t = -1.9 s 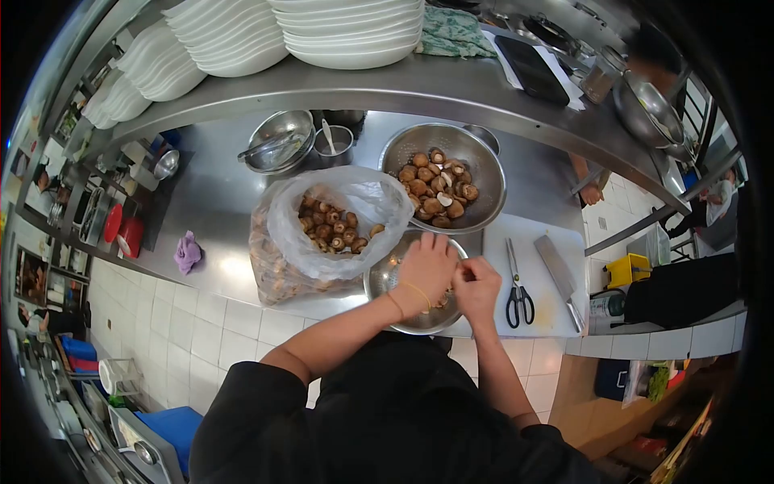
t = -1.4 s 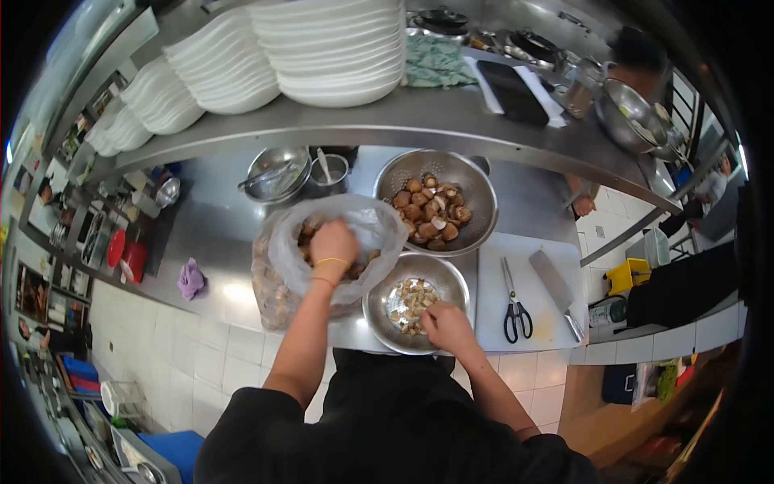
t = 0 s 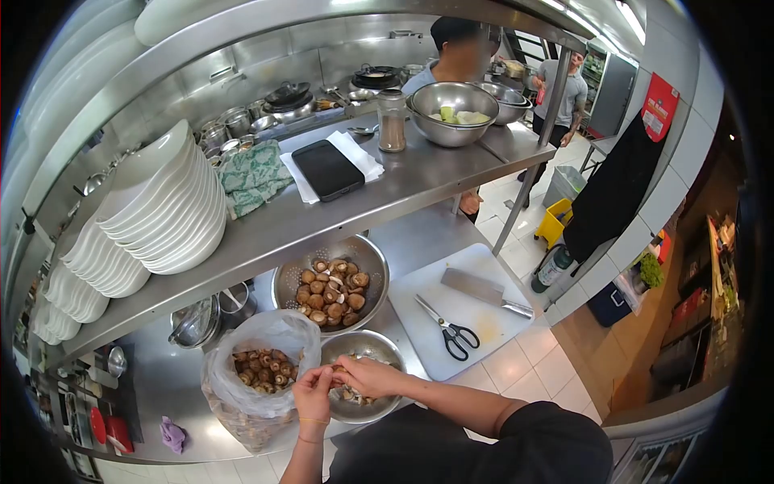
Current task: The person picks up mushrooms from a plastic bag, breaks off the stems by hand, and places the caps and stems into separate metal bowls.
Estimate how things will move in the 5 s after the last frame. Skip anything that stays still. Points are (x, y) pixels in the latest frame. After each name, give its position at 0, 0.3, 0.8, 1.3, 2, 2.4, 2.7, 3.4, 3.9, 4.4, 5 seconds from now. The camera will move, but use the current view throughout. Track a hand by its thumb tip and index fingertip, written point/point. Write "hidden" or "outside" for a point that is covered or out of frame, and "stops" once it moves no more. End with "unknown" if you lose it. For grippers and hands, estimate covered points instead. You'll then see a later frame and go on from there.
brown shiitake mushroom: (335, 371) (339, 371) (342, 383) (343, 387) hidden hidden hidden hidden hidden hidden hidden
brown shiitake mushroom: hidden hidden hidden hidden hidden hidden hidden (311, 376) (328, 376) (329, 370) (332, 369)
small brown shiitake mushroom: hidden hidden hidden hidden hidden hidden hidden (294, 368) (312, 376) (308, 376) (316, 377)
left hand: (327, 366)/(331, 364) (340, 367)/(340, 360) (344, 379)/(342, 367) (352, 386)/(346, 376) (326, 316)/(312, 298) (278, 378)/(270, 360) (276, 386)/(275, 367) (299, 364)/(294, 358) (321, 370)/(307, 372) (319, 367)/(304, 370) (328, 370)/(310, 373)
right hand: (336, 374)/(338, 368) (339, 360)/(343, 360) (339, 368)/(347, 367) (347, 385)/(346, 379) (354, 375)/(349, 366) (361, 404)/(362, 398) (346, 403)/(345, 396) (316, 384)/(315, 360) (330, 380)/(326, 365) (329, 379)/(321, 362) (329, 381)/(328, 369)

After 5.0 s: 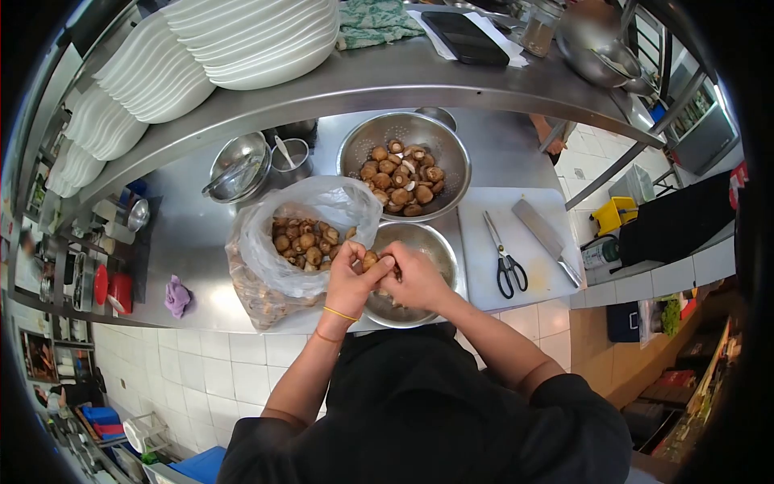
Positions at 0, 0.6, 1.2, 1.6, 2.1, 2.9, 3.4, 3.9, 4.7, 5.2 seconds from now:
left hand: (387, 256)/(363, 254) (385, 248)/(363, 250) (385, 264)/(363, 263) (374, 260)/(356, 260) (384, 254)/(364, 255) (368, 256)/(357, 253) (380, 257)/(364, 256) (380, 259)/(369, 264) (382, 254)/(373, 265) (393, 251)/(381, 262)
right hand: (381, 269)/(384, 255) (387, 270)/(390, 252) (380, 278)/(388, 267) (383, 273)/(385, 260) (392, 262)/(384, 249) (385, 260)/(386, 249) (387, 262)/(383, 249) (391, 270)/(385, 249) (386, 259)/(382, 248) (399, 254)/(403, 247)

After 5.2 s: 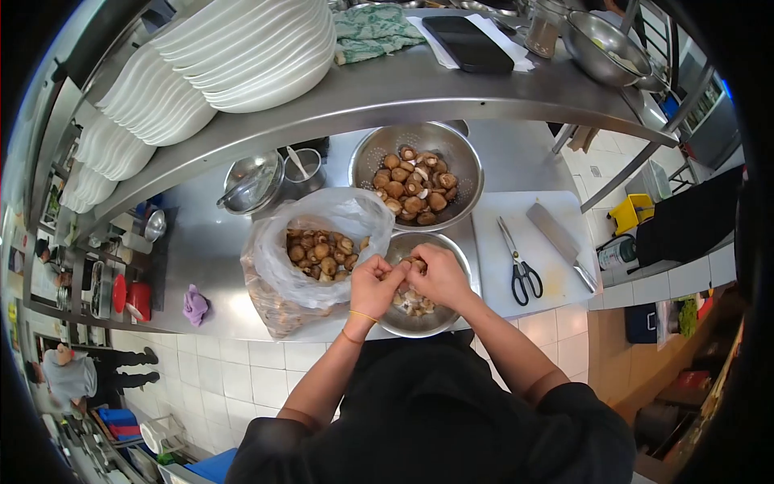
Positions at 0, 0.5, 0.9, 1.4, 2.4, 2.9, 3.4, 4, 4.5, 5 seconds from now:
brown shiitake mushroom: (416, 264) (433, 273) (429, 265) (411, 267) hidden hidden hidden hidden hidden hidden
brown shiitake mushroom: hidden hidden hidden hidden hidden hidden (319, 244) (334, 243) (403, 274) hidden
left hand: (405, 263)/(393, 273) (395, 192)/(401, 205) (409, 247)/(421, 250) (403, 268)/(410, 258) (409, 212)/(409, 202) (339, 259)/(335, 239) (332, 249)/(323, 237) (343, 245)/(335, 240) (388, 261)/(400, 263) (402, 271)/(411, 276)
right hand: (411, 265)/(415, 258) (425, 273)/(424, 253) (421, 280)/(423, 251) (410, 274)/(416, 263) (436, 255)/(437, 248) (421, 295)/(421, 294) (414, 277)/(418, 275) (393, 280)/(393, 259) (396, 283)/(395, 258) (409, 274)/(408, 264)

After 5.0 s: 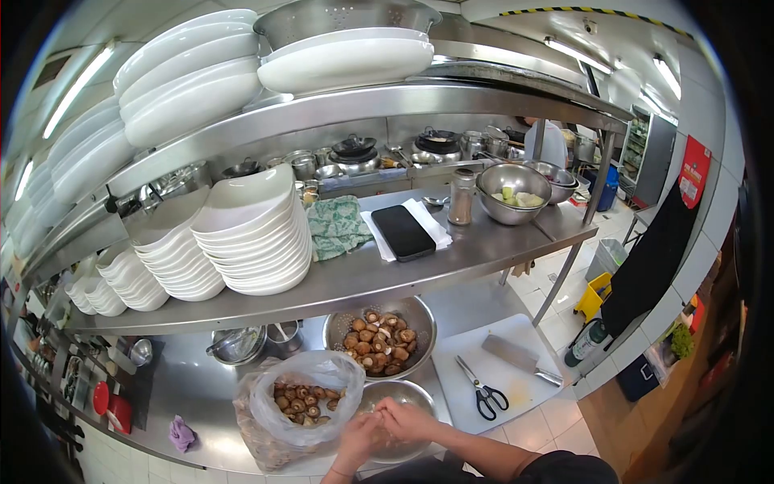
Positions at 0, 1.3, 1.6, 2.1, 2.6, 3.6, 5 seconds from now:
brown shiitake mushroom: hidden (394, 413) (385, 411) (380, 410) (370, 410) (386, 377) (377, 400)
left hand: (374, 411)/(382, 414) (385, 414)/(390, 399) (371, 409)/(381, 407) (366, 401)/(374, 404) (367, 402)/(370, 408) (382, 364)/(378, 367) (363, 401)/(374, 402)
right hand: (380, 412)/(379, 405) (385, 425)/(383, 408) (379, 416)/(377, 402) (375, 417)/(378, 403) (371, 414)/(375, 403) (401, 369)/(400, 372) (372, 401)/(375, 393)

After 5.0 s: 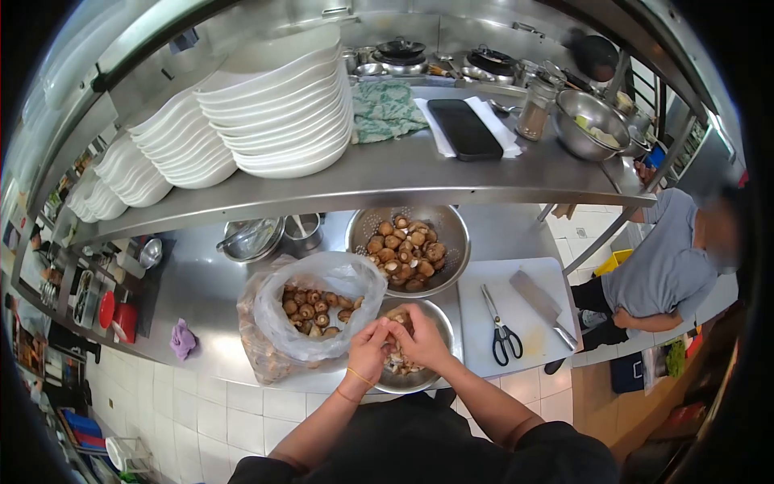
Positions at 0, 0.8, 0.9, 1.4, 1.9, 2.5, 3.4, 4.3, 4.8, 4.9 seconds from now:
brown shiitake mushroom: (397, 321) (401, 313) (401, 312) (404, 306) (402, 296) (396, 303) hidden hidden hidden hidden
left hand: (381, 318)/(392, 321) (401, 313)/(404, 324) (402, 313)/(409, 318) (392, 310)/(396, 304) (385, 296)/(391, 289) (392, 299)/(392, 295) (383, 243)/(376, 240) (339, 306)/(336, 297) (377, 329)/(378, 313) (379, 325)/(375, 310)
right hand: (391, 321)/(396, 312) (408, 326)/(407, 316) (409, 318)/(409, 308) (399, 307)/(405, 296) (405, 296)/(403, 283) (397, 306)/(395, 297) (433, 289)/(428, 280) (402, 359)/(401, 354) (382, 332)/(382, 312) (391, 327)/(392, 309)

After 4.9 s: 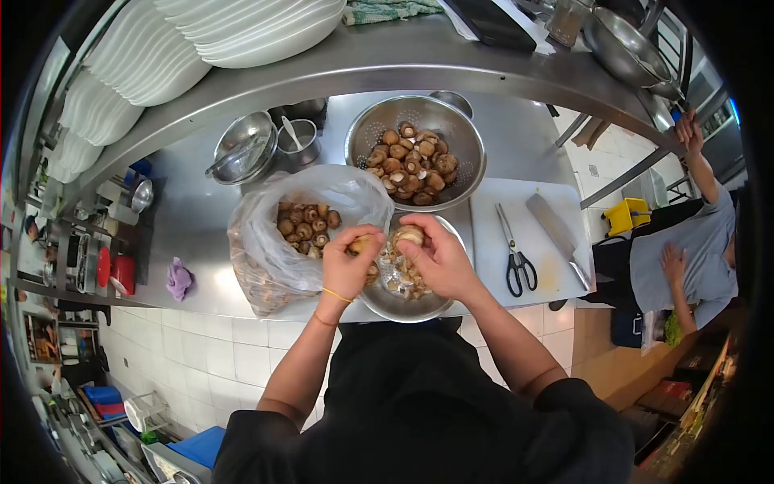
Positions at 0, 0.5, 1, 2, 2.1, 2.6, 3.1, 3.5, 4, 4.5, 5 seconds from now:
large shiitake mushroom: (409, 237) (411, 245) (416, 229) (419, 228) (420, 229) (420, 228) (419, 234) (422, 227) (410, 226) (413, 227) (419, 236)
tan shiitake mushroom: (360, 244) (385, 252) (383, 252) (386, 248) (386, 248) (384, 243) (390, 254) (388, 252) (384, 249) (383, 251) (391, 255)
left hand: (384, 243)/(379, 225) (406, 247)/(405, 240) (400, 244)/(402, 236) (410, 235)/(413, 232) (410, 237)/(412, 233) (408, 235)/(410, 229) (413, 236)/(408, 235) (413, 242)/(414, 234) (408, 236)/(408, 225) (405, 237)/(406, 228) (415, 244)/(415, 235)
right hand: (397, 245)/(398, 223) (415, 237)/(410, 223) (417, 230)/(410, 214) (419, 230)/(418, 217) (421, 230)/(418, 215) (421, 230)/(417, 215) (421, 233)/(419, 216) (422, 228)/(429, 204) (417, 226)/(421, 203) (420, 238)/(421, 214) (419, 243)/(421, 227)

